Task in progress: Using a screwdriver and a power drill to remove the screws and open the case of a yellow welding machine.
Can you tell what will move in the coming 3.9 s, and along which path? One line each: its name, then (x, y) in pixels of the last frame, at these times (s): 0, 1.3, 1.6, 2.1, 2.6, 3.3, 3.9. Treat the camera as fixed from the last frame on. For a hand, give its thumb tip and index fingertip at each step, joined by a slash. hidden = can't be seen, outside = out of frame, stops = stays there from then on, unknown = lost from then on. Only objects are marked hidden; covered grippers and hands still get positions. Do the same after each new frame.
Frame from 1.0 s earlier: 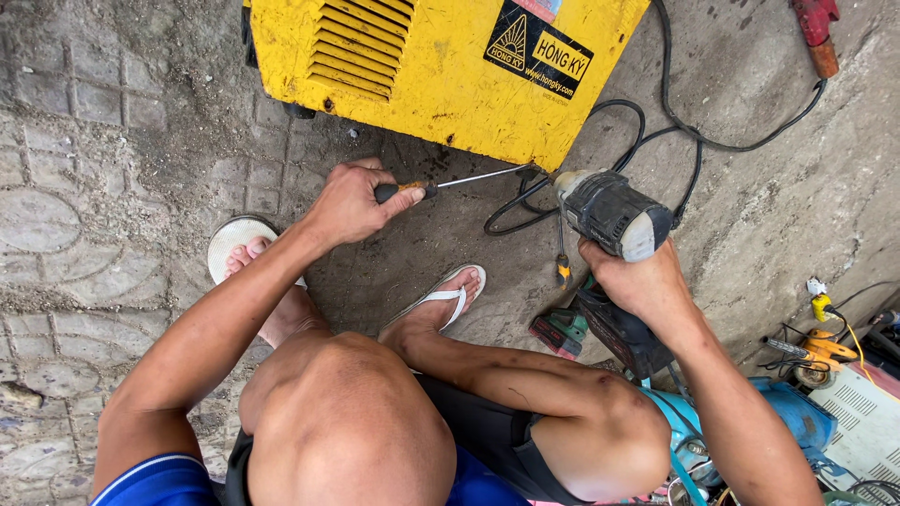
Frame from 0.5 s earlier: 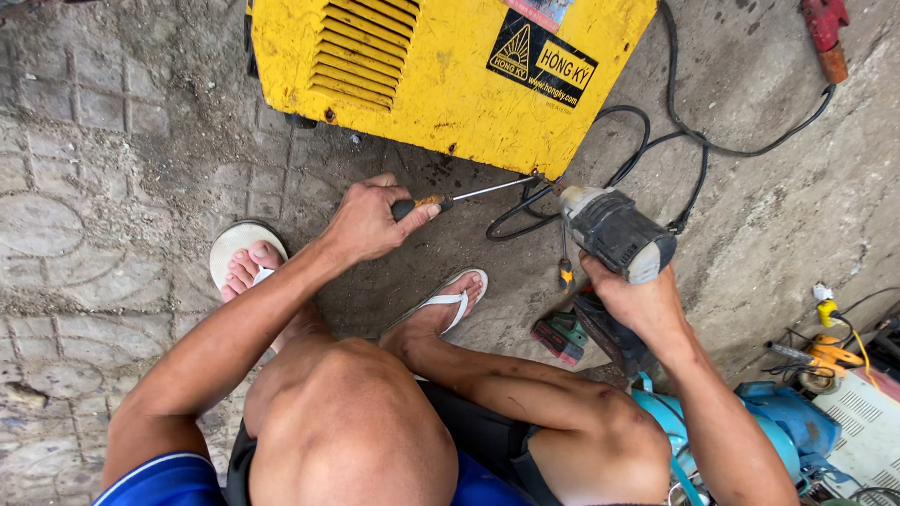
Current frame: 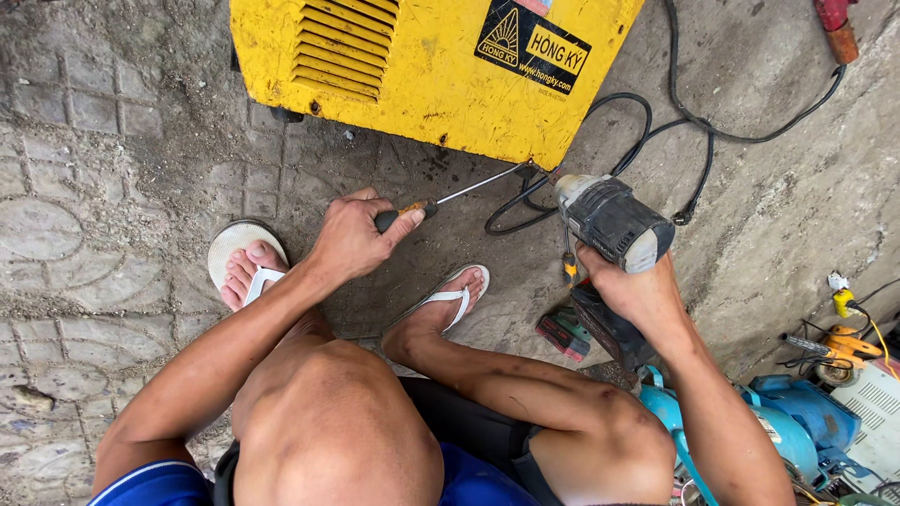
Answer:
orange and black screwdriver: (437, 204) (440, 194) (448, 193) (442, 184) stops
left hand: (418, 220)/(390, 239) (421, 207)/(395, 229) (432, 209)/(398, 223) (427, 190)/(389, 225) (423, 193)/(383, 225) stops
right hand: (569, 236)/(579, 222) (573, 239)/(578, 223) (571, 242)/(576, 226) (570, 240)/(578, 215) (571, 239)/(580, 218) (570, 237)/(583, 220) (589, 250)/(594, 233)

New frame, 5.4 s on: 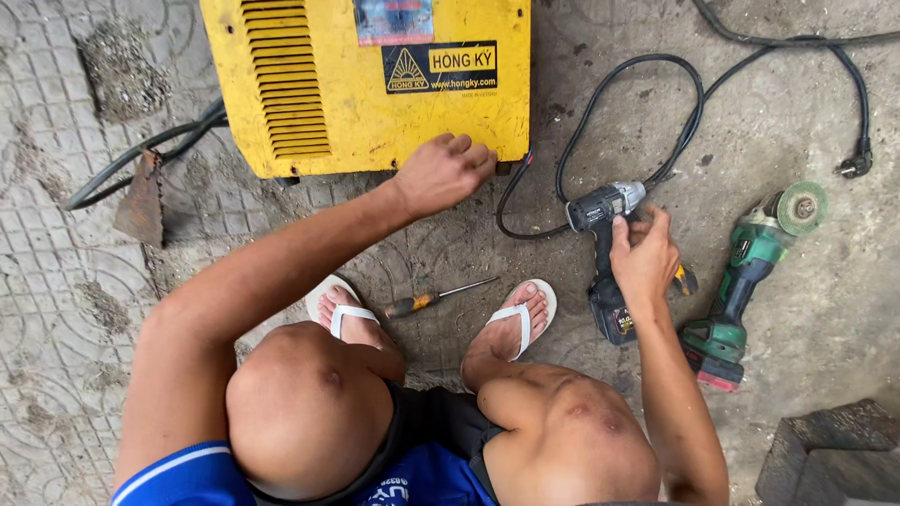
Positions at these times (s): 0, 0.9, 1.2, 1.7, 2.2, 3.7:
yellow welding machine: (377, 73) (399, 75) (386, 65) (386, 81) (387, 113) (364, 205)
left hand: (488, 172)/(486, 170) (174, 40)/(177, 65) outside/(197, 24) (175, 16)/(245, 77) (181, 119)/(245, 142) (203, 178)/(241, 183)
right hand: (622, 227)/(649, 214) outside outside outside (409, 62)/(457, 32) (423, 217)/(432, 215)

